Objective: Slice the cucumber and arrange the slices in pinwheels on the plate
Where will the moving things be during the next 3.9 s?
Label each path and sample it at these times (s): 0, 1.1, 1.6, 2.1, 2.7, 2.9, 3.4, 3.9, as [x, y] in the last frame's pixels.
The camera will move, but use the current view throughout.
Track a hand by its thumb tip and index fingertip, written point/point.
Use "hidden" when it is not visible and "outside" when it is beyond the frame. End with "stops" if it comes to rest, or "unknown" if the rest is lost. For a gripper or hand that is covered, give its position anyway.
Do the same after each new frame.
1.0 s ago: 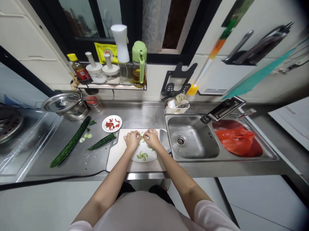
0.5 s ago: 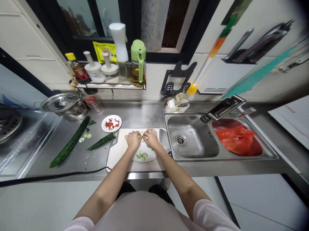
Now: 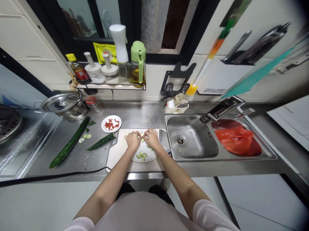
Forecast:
small red chili piece: hidden hidden hidden hidden hidden [117, 122] [123, 130] [129, 140]
left hand: [141, 136]/[140, 136] [140, 137]/[138, 136] [130, 147]/[129, 146] [127, 147]/[126, 145] [123, 146]/[122, 145] [124, 145]/[124, 144] [123, 139]/[122, 138] [128, 140]/[129, 142]
right hand: [144, 135]/[144, 136] [144, 134]/[144, 135] [135, 124]/[135, 125] [118, 119]/[117, 120] [116, 119]/[115, 120] [117, 120]/[117, 121] [125, 129]/[123, 130] [131, 140]/[130, 140]

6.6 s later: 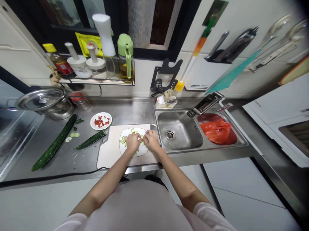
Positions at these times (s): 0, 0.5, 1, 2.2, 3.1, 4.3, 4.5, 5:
small red chili piece: hidden hidden hidden hidden [107, 121] [134, 135] [136, 141] hidden
left hand: [141, 138]/[140, 138] [141, 137]/[140, 138] [141, 138]/[140, 138] [115, 142]/[114, 141] [107, 145]/[106, 144] [119, 146]/[118, 145] [121, 147]/[120, 146] [128, 148]/[128, 146]
right hand: [143, 139]/[143, 139] [144, 138]/[144, 139] [144, 138]/[144, 139] [150, 123]/[149, 125] [106, 116]/[106, 116] [133, 136]/[133, 138] [135, 141]/[135, 143] [133, 148]/[135, 150]

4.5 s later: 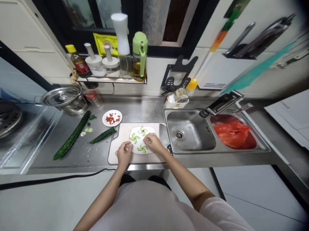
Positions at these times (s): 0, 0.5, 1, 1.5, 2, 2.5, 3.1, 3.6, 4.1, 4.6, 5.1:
left hand: [131, 144]/[130, 143] [138, 146]/[138, 144] [140, 146]/[139, 145] [141, 147]/[140, 146] [141, 147]/[140, 145] [140, 146]/[140, 145] [132, 140]/[131, 140] [133, 139]/[131, 138] stops
right hand: [145, 140]/[145, 141] [143, 146]/[144, 148] [143, 147]/[144, 148] [143, 147]/[144, 148] [143, 146]/[144, 148] [144, 146]/[145, 147] [138, 138]/[137, 137] [136, 136]/[136, 136] [136, 136]/[136, 136] [136, 137]/[137, 136] [136, 139]/[136, 139]

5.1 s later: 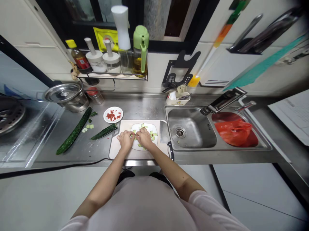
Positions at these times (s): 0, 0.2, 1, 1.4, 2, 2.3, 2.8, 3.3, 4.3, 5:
small red chili piece: hidden hidden hidden hidden hidden hidden hidden [122, 108] [137, 133] hidden
left hand: [134, 134]/[134, 135] [134, 134]/[134, 135] [133, 134]/[132, 132] [129, 132]/[128, 131] [129, 138]/[130, 138] [128, 139]/[129, 138] [125, 139]/[126, 138] [125, 138]/[125, 137] [128, 135]/[127, 133] [133, 133]/[131, 131]
right hand: [137, 136]/[137, 136] [137, 136]/[137, 136] [137, 133]/[137, 134] [140, 127]/[139, 127] [125, 111]/[124, 112] [119, 108]/[117, 109] [117, 108]/[117, 109] [123, 106]/[122, 108] [138, 132]/[137, 132] [137, 133]/[136, 134]

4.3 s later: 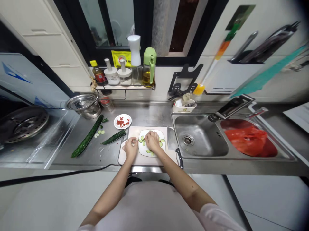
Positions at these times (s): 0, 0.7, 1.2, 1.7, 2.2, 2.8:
left hand: [136, 140]/[136, 138] [141, 139]/[139, 137] [141, 139]/[139, 137] [137, 138]/[135, 136] [136, 146]/[134, 144] [143, 151]/[139, 147]
right hand: [146, 138]/[145, 139] [145, 139]/[144, 140] [145, 138]/[145, 139] [150, 134]/[149, 134] [168, 149]/[167, 146] [165, 150]/[165, 146]

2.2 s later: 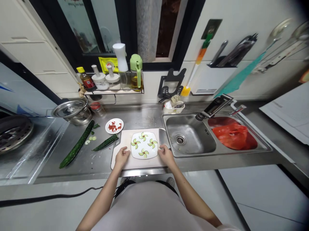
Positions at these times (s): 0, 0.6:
left hand: [129, 150]/[127, 147] [135, 153]/[132, 150]

